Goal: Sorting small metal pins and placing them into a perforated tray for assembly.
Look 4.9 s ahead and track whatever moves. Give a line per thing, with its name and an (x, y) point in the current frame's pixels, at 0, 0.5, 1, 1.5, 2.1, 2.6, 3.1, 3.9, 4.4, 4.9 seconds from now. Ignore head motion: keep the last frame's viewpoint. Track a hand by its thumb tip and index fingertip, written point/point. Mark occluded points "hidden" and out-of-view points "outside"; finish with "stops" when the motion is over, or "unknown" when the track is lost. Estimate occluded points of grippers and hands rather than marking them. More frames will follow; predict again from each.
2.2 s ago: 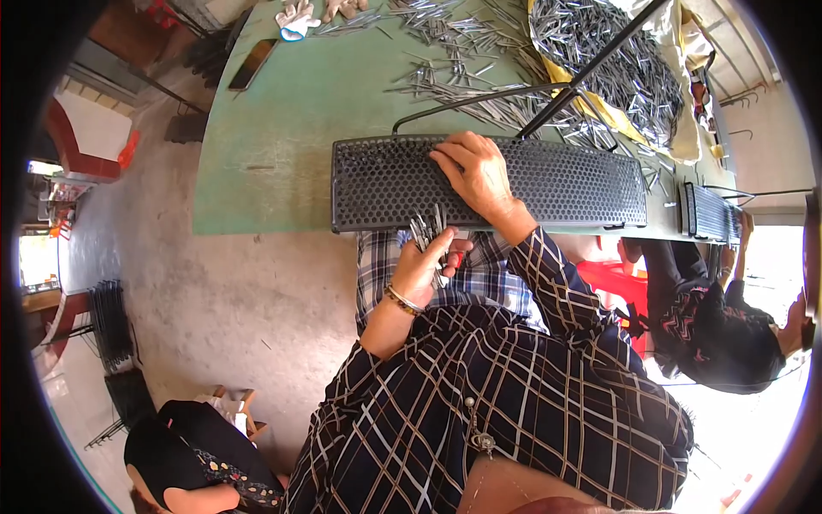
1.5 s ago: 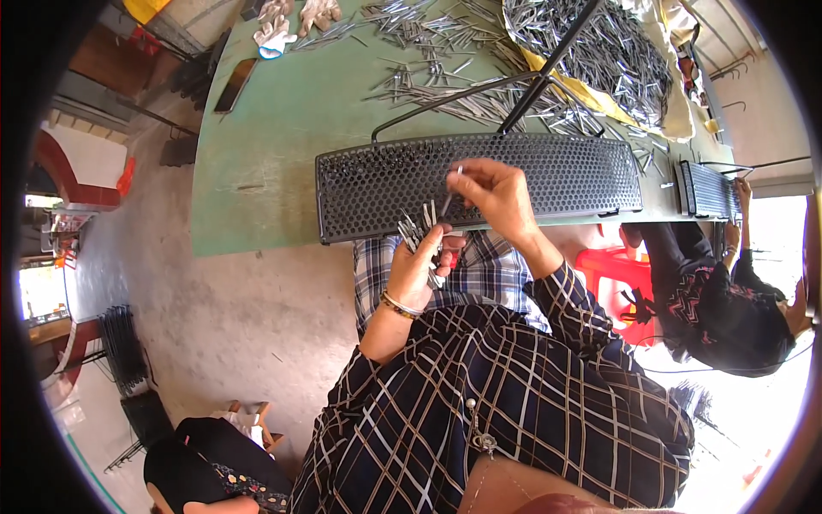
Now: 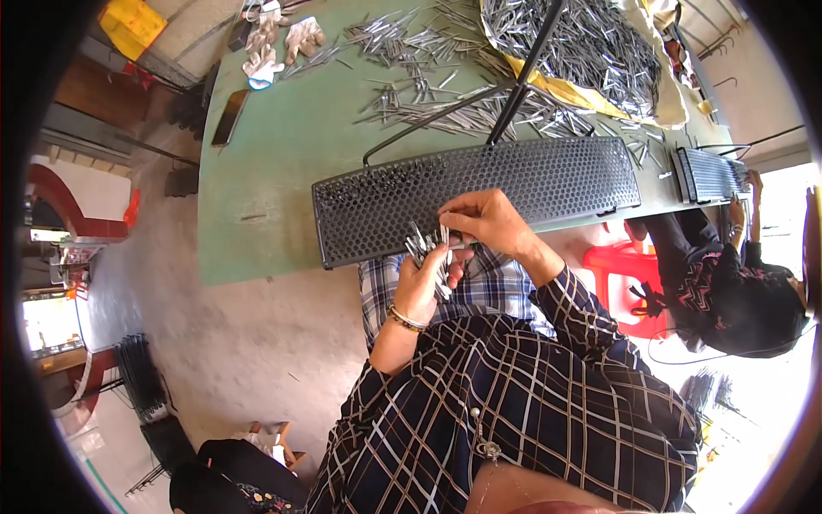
bunch of metal pins: (428, 254) (424, 249) (431, 253) (431, 253) (426, 249) (424, 252) (425, 253) (413, 253) (383, 272) (374, 283)
single metal pin: (444, 231) (445, 175) hidden hidden hidden hidden hidden hidden hidden hidden
left hand: (442, 244)/(457, 241) (438, 239)/(451, 240) (445, 251)/(456, 249) (446, 251)/(456, 251) (444, 244)/(452, 241) (443, 248)/(453, 246) (445, 251)/(455, 249) (431, 251)/(445, 246) (400, 265)/(412, 261) (390, 277)/(396, 266)
right hand: (445, 217)/(443, 217) (453, 168)/(449, 163) (427, 159)/(426, 151) (425, 167)/(427, 159) (435, 201)/(440, 195) (435, 178)/(436, 172) (417, 171)/(416, 161) (418, 195)/(415, 187) (349, 193)/(350, 187) (320, 189)/(319, 179)

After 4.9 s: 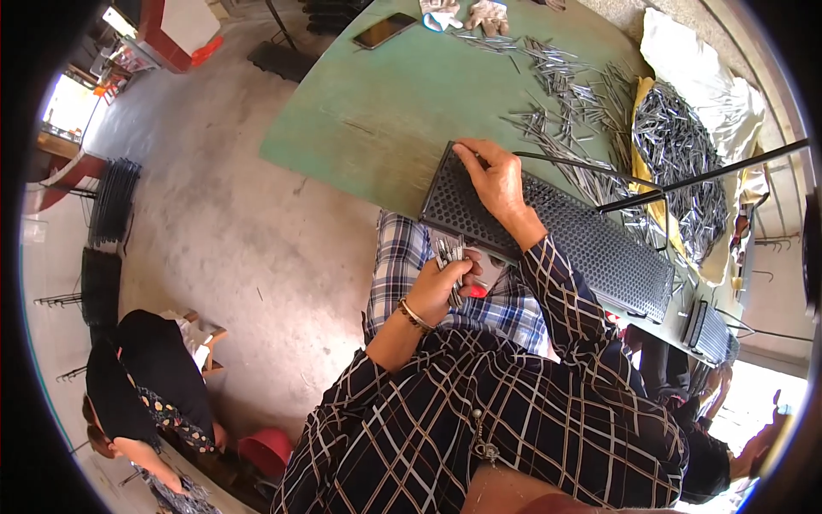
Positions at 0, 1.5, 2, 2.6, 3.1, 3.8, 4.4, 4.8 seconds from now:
bunch of metal pins: (448, 260) (453, 249) (442, 245) (442, 252) (449, 254) (454, 256) (450, 241) (446, 251)
left hand: (468, 263)/(476, 258) (467, 251)/(480, 255) (462, 236)/(473, 237) (458, 245)/(469, 244) (468, 249)/(478, 254) (470, 252)/(482, 254) (471, 240)/(482, 235) (467, 245)/(476, 247)
right hand: (461, 151)/(463, 143) (452, 171)/(457, 163) (469, 186)/(467, 180) (463, 158)/(466, 146) (464, 168)/(465, 157) (466, 172)/(469, 164) (470, 227)/(469, 224) (482, 162)/(485, 153)

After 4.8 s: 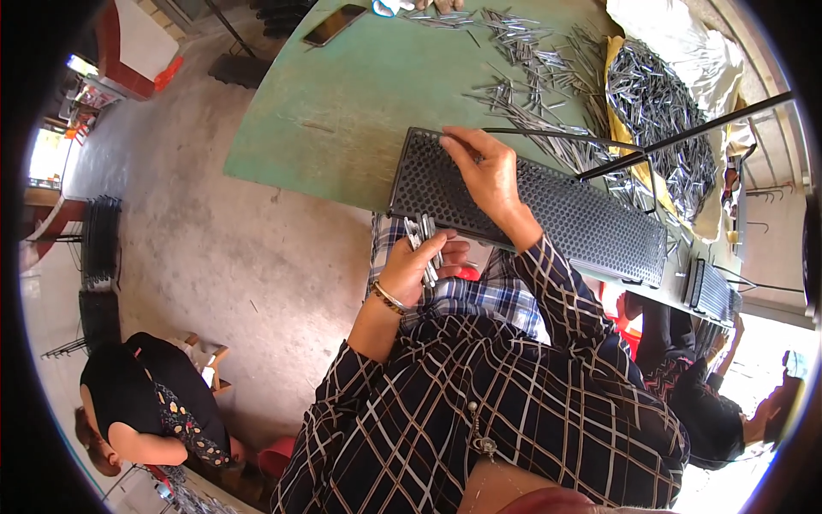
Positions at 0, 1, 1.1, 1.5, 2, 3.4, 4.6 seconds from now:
left hand: (444, 233)/(454, 233) (440, 225)/(457, 221) (443, 225)/(460, 220) (439, 241)/(449, 234) (441, 226)/(454, 222) (453, 238)/(468, 234) (426, 224)/(433, 221)
right hand: (447, 144)/(450, 133) (442, 209)/(441, 201) (448, 197)/(444, 191) (453, 149)/(454, 139) (443, 163)/(448, 154) (457, 161)/(458, 152) (441, 153)/(438, 150)

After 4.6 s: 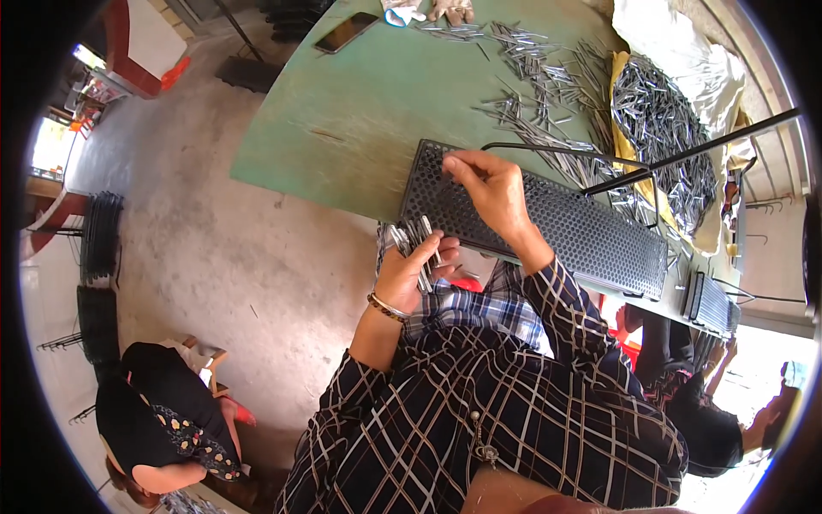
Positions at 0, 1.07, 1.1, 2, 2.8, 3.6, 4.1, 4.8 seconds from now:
bunch of metal pins: (416, 245) (418, 250) (418, 251) (410, 244) (416, 250) (420, 252) (425, 252) (437, 249)
left hand: (434, 236)/(440, 234) (438, 244)/(444, 239) (438, 244)/(444, 239) (431, 228)/(435, 225) (437, 236)/(446, 237) (442, 240)/(452, 241) (442, 242)/(452, 242) (458, 241)/(468, 235)
right hand: (451, 166)/(447, 163) (421, 173)/(422, 164) (422, 170)/(424, 161) (435, 196)/(436, 195) (443, 159)/(444, 151) (439, 167)/(437, 159) (438, 174)/(439, 164) (455, 222)/(453, 221)

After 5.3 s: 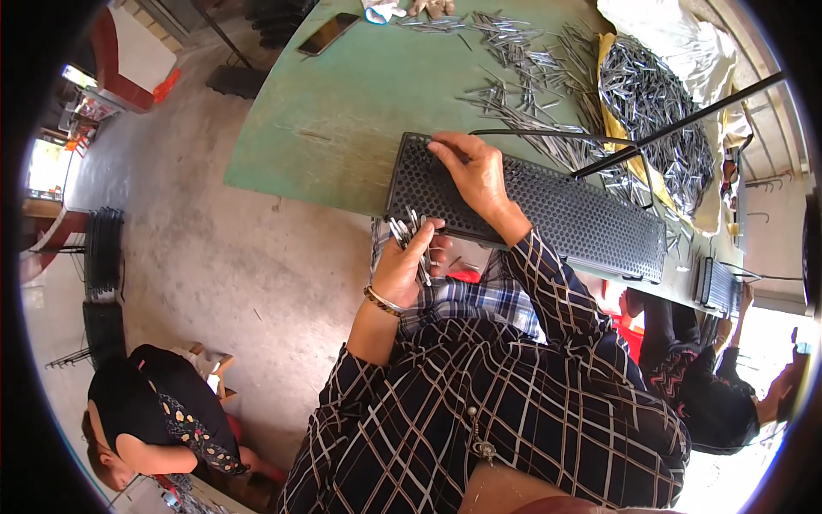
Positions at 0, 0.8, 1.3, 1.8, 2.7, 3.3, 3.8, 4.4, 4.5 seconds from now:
bunch of metal pins: (411, 238) (421, 239) (417, 239) (421, 240) (420, 243) (429, 244) (423, 245) (406, 244) (395, 246)
single metal pin: hidden hidden hidden hidden hidden hidden hidden (427, 212) (414, 192)
left hand: (428, 225)/(441, 225) (435, 228)/(448, 225) (436, 228)/(447, 222) (439, 226)/(448, 227) (442, 233)/(452, 235) (447, 238)/(461, 235) (436, 233)/(453, 231) (421, 225)/(438, 223) (409, 224)/(426, 220)
right hand: (435, 148)/(439, 138) (427, 166)/(432, 159) (428, 201)/(434, 198) (443, 197)/(443, 196) (441, 169)/(445, 158) (447, 167)/(448, 158) (449, 168)/(453, 161) (420, 190)/(423, 188) (416, 169)/(418, 168)

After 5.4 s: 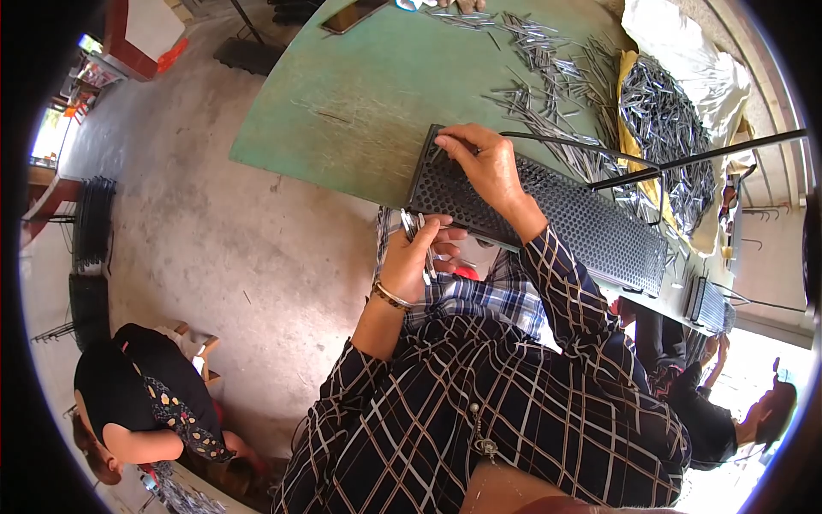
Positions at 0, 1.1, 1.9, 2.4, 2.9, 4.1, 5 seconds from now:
bunch of metal pins: (417, 238) (425, 243) stops
left hand: (434, 219)/(448, 219) (444, 227)/(459, 228) (442, 227)/(459, 227) (455, 234)/(471, 235) (455, 236)/(468, 234) (454, 220)/(466, 223) (450, 221)/(455, 222)
right hand: (445, 144)/(447, 136) (434, 161)/(433, 151) (447, 165)/(448, 155) (440, 170)/(440, 162) (445, 162)/(443, 154) (458, 206)/(454, 206) (459, 210)/(452, 205)

